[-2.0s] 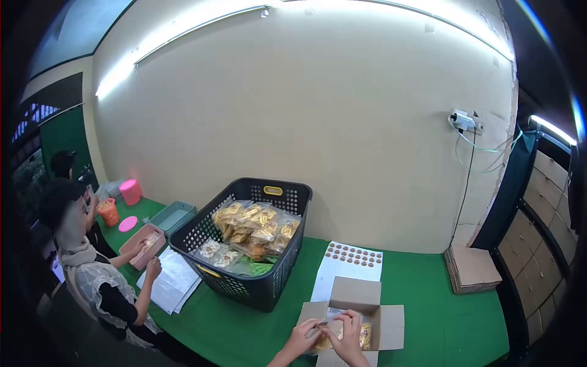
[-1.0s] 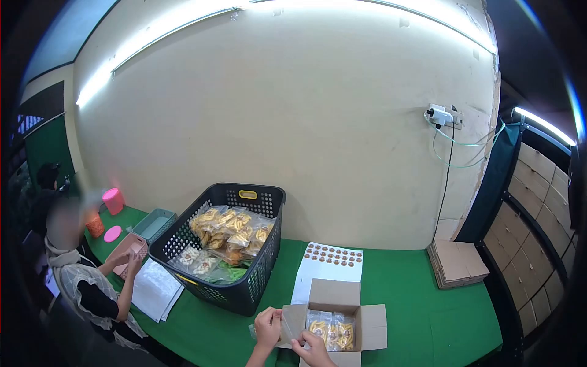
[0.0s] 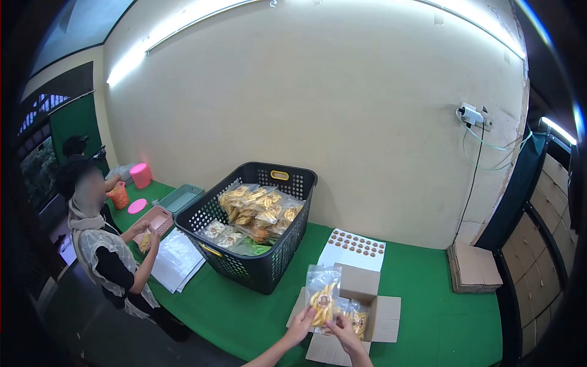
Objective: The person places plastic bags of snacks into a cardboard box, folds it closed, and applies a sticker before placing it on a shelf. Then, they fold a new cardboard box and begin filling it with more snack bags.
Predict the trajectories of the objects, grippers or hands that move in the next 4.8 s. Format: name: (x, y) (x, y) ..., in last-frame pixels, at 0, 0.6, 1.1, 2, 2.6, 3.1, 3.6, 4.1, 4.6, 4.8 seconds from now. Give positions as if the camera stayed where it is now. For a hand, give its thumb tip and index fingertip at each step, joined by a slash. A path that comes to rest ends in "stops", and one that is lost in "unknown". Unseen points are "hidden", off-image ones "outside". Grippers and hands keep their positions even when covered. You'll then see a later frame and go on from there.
clear bag of yellow snack sticks: (322, 299) (346, 317) (348, 313) (331, 309) hidden hidden hidden hidden hidden hidden
clear bag of yellow snack sticks: hidden hidden hidden hidden (253, 195) (253, 195) (251, 193) (267, 173) (299, 215) (323, 245)
left hand: (312, 308)/(319, 305) (331, 333)/(328, 339) (336, 325)/(335, 315) (308, 321)/(312, 316) (207, 241)/(207, 243) (208, 242)/(210, 244) (210, 245)/(213, 248) (209, 242)/(211, 244) (206, 240)/(207, 245) (204, 239)/(206, 243)
right hand: (332, 319)/(328, 321) (344, 329)/(342, 327) (338, 325)/(354, 320) (340, 323)/(361, 315) (272, 235)/(276, 227) (247, 197)/(252, 188) (247, 209)/(248, 195) (272, 171)/(274, 169) (306, 233)/(307, 231) (327, 264)/(340, 254)

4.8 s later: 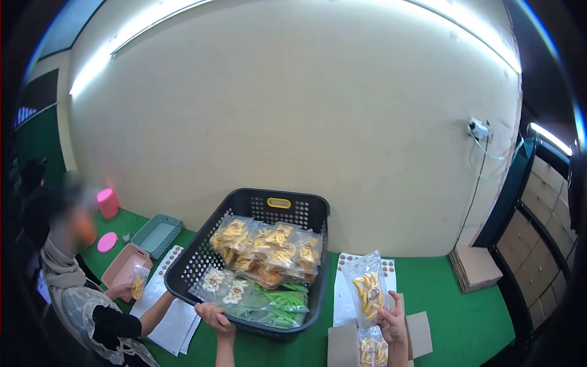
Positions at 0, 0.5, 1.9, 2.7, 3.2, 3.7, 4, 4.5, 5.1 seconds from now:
clear bag of yellow snack sticks: (367, 290) (380, 350) (385, 351) (372, 344) (369, 346) (372, 349) (380, 350) stops
left hand: (220, 313)/(222, 314) (338, 358)/(336, 352) (386, 354)/(383, 350) (372, 346)/(368, 349) (368, 348)/(364, 348) (382, 356)/(374, 354) (382, 359)/(377, 354) (379, 353)/(372, 360) (379, 356)/(372, 356)
right hand: (381, 311)/(388, 296) outside/(374, 357) (392, 352)/(386, 351) (378, 347)/(375, 347) (371, 354)/(369, 346) (374, 349)/(371, 352) (388, 347)/(382, 354) (385, 351)/(379, 354) (387, 356)/(381, 355)

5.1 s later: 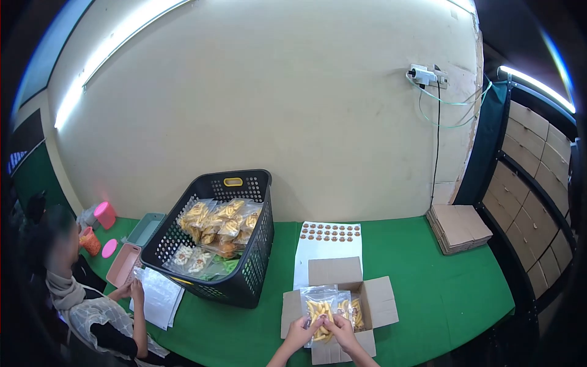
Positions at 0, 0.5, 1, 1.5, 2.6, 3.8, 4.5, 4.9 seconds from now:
clear bag of yellow snack sticks: (319, 315) (318, 312) (329, 316) (335, 321) (306, 330) (297, 327) (295, 306) (302, 303)
left hand: (320, 320)/(317, 320) (316, 320)/(314, 317) (319, 325)/(319, 323) (333, 330)/(330, 330) (302, 336)/(308, 337) (306, 310)/(302, 311) (290, 288)/(288, 291) (299, 298)/(293, 290)
right hand: (325, 320)/(321, 319) (324, 316)/(319, 315) (339, 324)/(332, 322) (338, 329)/(336, 327) (307, 334)/(316, 339) (309, 314)/(316, 317) (303, 318)/(312, 319) (316, 310)/(316, 316)

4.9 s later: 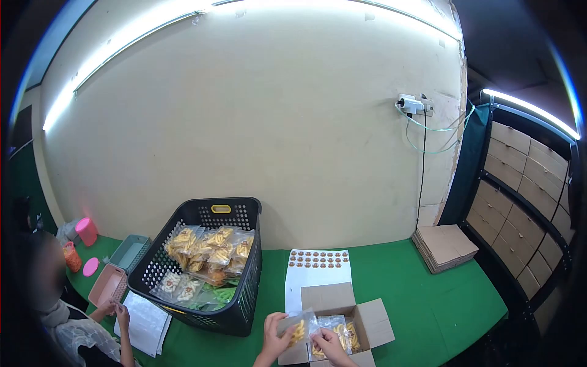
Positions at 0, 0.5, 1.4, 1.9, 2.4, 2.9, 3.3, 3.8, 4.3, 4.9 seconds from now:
clear bag of yellow snack sticks: (297, 329) (283, 334) (261, 317) (272, 331) (292, 302) (312, 303) (344, 323) (352, 325) (354, 335) (355, 351)
left hand: (294, 325)/(287, 318) (290, 330)/(289, 328) (270, 316)/(270, 318) (281, 320)/(276, 315) (293, 324)/(289, 314) (306, 332)/(310, 336) (327, 343)/(323, 334) (339, 349)/(336, 335) (335, 350)/(329, 336) (337, 361)/(335, 349)
right hand: (311, 336)/(312, 341) (298, 327)/(306, 321) (285, 335)/(291, 334) (305, 332)/(305, 335) (320, 313)/(320, 305) (323, 322)/(320, 329) (345, 329)/(352, 322) (341, 345)/(343, 331) (346, 346)/(351, 333) (349, 357)/(355, 345)

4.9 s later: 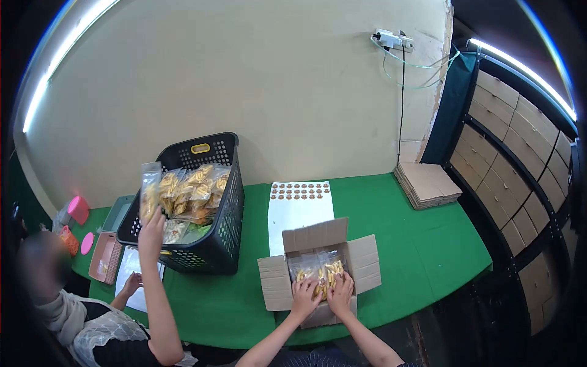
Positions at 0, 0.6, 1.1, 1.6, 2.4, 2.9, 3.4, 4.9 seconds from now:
clear bag of yellow snack sticks: (331, 273) (335, 253) (344, 237) (352, 223) (352, 223) (352, 223) (352, 223) hidden
brown cardboard box: (319, 273) (319, 273) (319, 273) (319, 273) (318, 268) (318, 259) (329, 265) (328, 289)
left hand: (321, 293)/(318, 280) (319, 283)/(315, 268) (304, 281)/(301, 271) (286, 303)/(269, 296) (301, 296)/(304, 284) (301, 282)/(288, 276) (299, 286)/(290, 279) (334, 286)/(322, 268)
right hand: (332, 289)/(337, 276) (332, 280)/(337, 267) (333, 275)/(332, 269) (331, 278)/(329, 274) (352, 294)/(357, 273) (358, 268)/(368, 258) (365, 278)/(363, 269) (339, 296)/(337, 292)

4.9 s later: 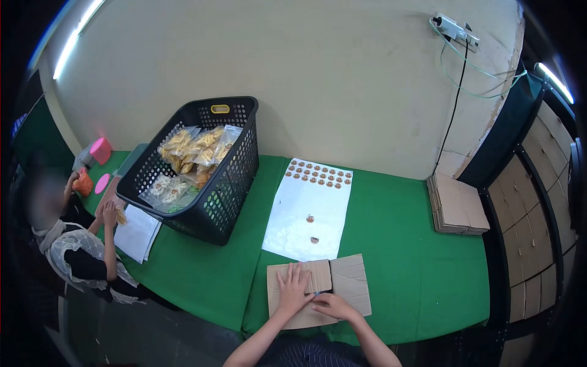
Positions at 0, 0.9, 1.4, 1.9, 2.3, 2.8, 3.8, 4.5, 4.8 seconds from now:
brown cardboard box: (310, 292) (304, 293) (301, 296) (302, 297) (301, 296) (299, 294) (300, 277) stops
left hand: (314, 294)/(308, 271) (306, 288)/(302, 272) (302, 288)/(301, 275) (305, 288)/(304, 277) (312, 293)/(312, 281) (294, 276)/(286, 260) (291, 254)/(290, 253) (290, 260)/(290, 255) (292, 259)/(292, 255)
right hand: (313, 308)/(314, 301) (336, 278)/(334, 257) (302, 290)/(304, 283) (309, 306)/(318, 286) (326, 297)/(330, 288) (318, 274)/(332, 263) (324, 226)/(328, 225) (339, 197)/(344, 189) (334, 192)/(339, 184)

